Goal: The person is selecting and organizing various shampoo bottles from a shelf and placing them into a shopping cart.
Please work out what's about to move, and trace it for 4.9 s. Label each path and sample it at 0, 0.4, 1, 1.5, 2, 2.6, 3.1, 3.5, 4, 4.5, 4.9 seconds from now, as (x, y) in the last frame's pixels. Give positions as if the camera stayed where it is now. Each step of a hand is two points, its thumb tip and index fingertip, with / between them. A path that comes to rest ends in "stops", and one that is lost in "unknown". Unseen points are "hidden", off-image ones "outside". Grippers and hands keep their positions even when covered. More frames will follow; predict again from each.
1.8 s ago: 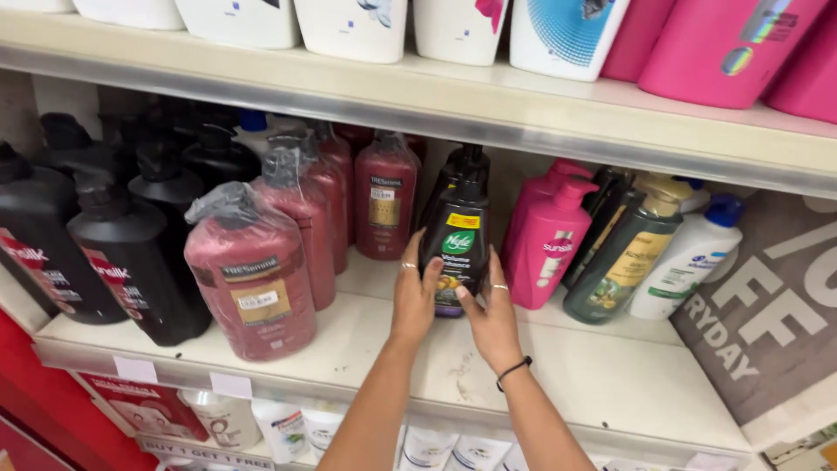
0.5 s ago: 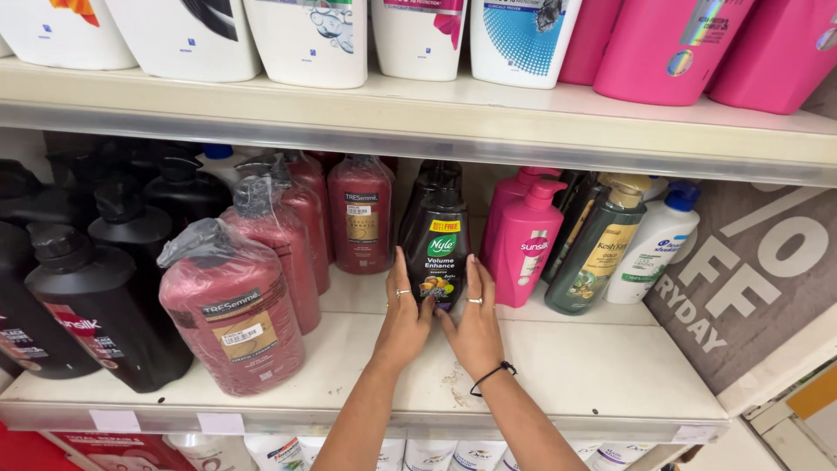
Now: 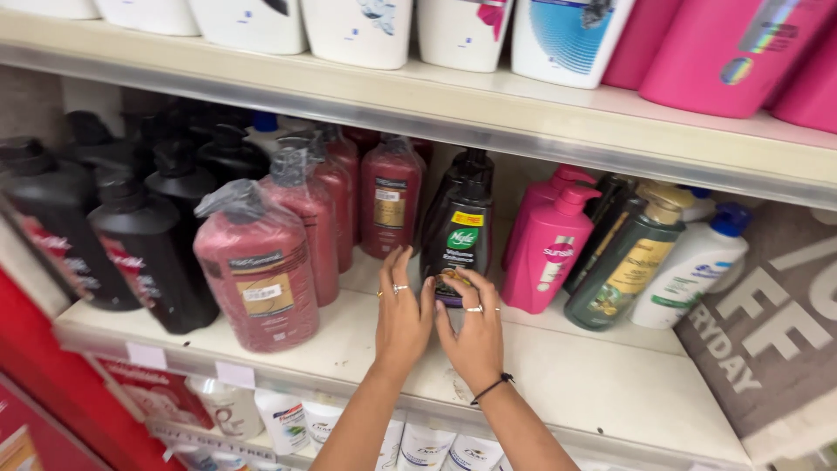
left hand: (429, 281)/(405, 247) (249, 353)/(212, 320) unknown
right hand: (441, 305)/(451, 280) (285, 371)/(296, 331) outside outside outside outside outside outside outside outside outside

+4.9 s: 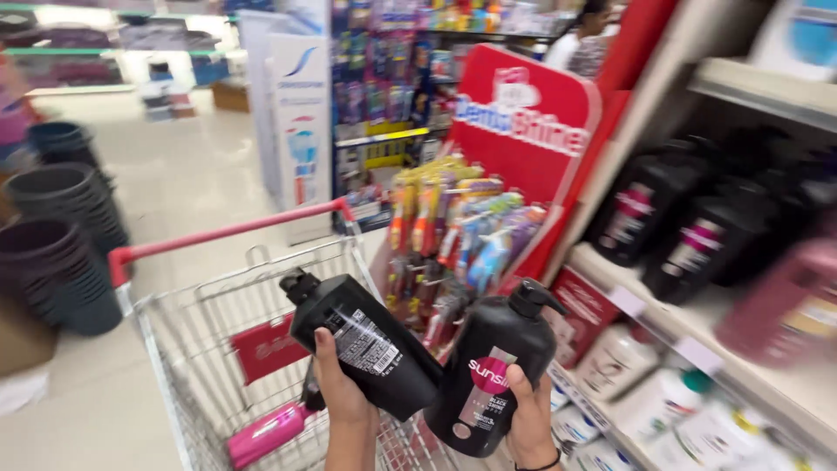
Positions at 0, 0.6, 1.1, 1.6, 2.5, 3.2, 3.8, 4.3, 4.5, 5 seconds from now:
black Sunsilk pump bottle: (364, 348) (669, 341) outside outside outside outside outside outside outside outside
black Sunsilk pump bottle: (494, 373) (818, 412) outside outside outside outside stops
left hand: (317, 328)/(341, 306) (676, 323)/(648, 304) outside outside outside outside outside outside outside outside
right hand: (513, 365)/(508, 341) outside outside outside outside outside outside outside outside outside

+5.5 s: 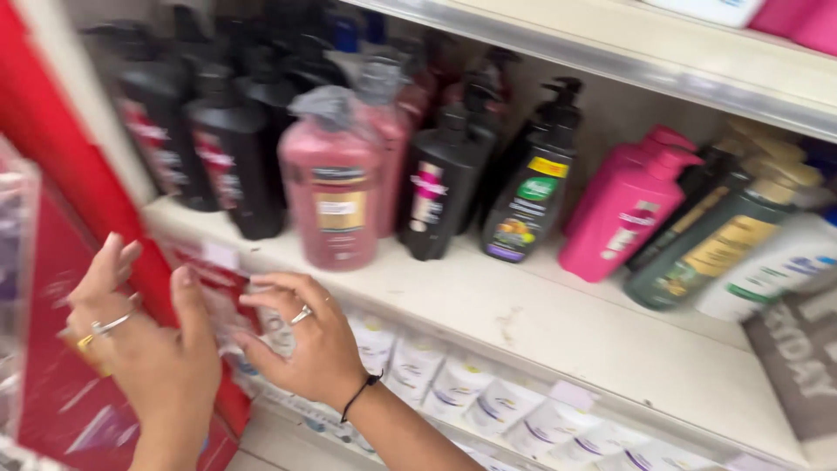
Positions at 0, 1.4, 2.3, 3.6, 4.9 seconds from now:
left hand: (186, 273)/(106, 241) outside outside outside outside
right hand: (241, 337)/(250, 298) outside outside outside outside

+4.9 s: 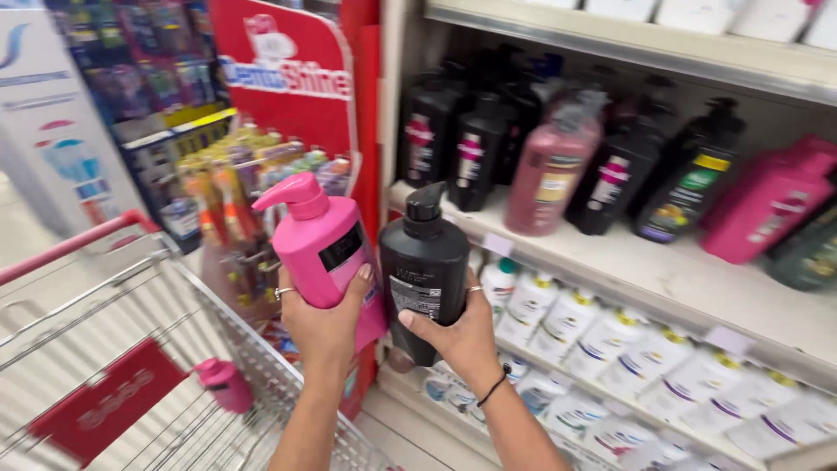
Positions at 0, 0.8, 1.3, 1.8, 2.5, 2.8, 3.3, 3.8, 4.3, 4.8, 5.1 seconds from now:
black Sunsilk pump bottle: (424, 279) (789, 244) outside (811, 263) (711, 226) (628, 201) (624, 191) (625, 189) (621, 190) stops
pink Sunsilk pump bottle: (330, 266) (688, 212) (807, 220) outside (811, 235) stops
left hand: (365, 268)/(313, 252) (727, 228)/(682, 202) (796, 248)/(776, 216) (791, 232)/(803, 242) (663, 199)/(666, 198) (599, 202)/(599, 193) (602, 208)/(596, 182) (603, 208)/(595, 182) (603, 206)/(593, 180) (600, 210)/(592, 184) (519, 246)/(506, 222)
right hand: (404, 315)/(437, 263) (746, 264)/(789, 243) (806, 277)/outside (776, 277)/(810, 264) (692, 241)/(716, 223) (620, 220)/(643, 193) (612, 212)/(661, 189) (609, 212)/(667, 186) (607, 212)/(663, 188) (611, 217)/(663, 189) (575, 253)/(603, 229)

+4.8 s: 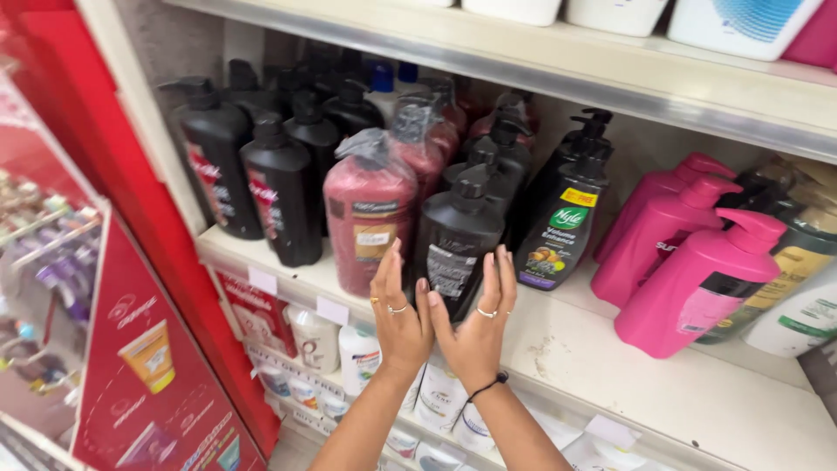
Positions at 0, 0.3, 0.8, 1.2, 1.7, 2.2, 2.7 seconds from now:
left hand: (419, 282)/(395, 251) (280, 360)/(233, 337) outside outside outside outside outside
right hand: (434, 293)/(495, 253) (368, 361)/(399, 328) outside outside outside outside outside

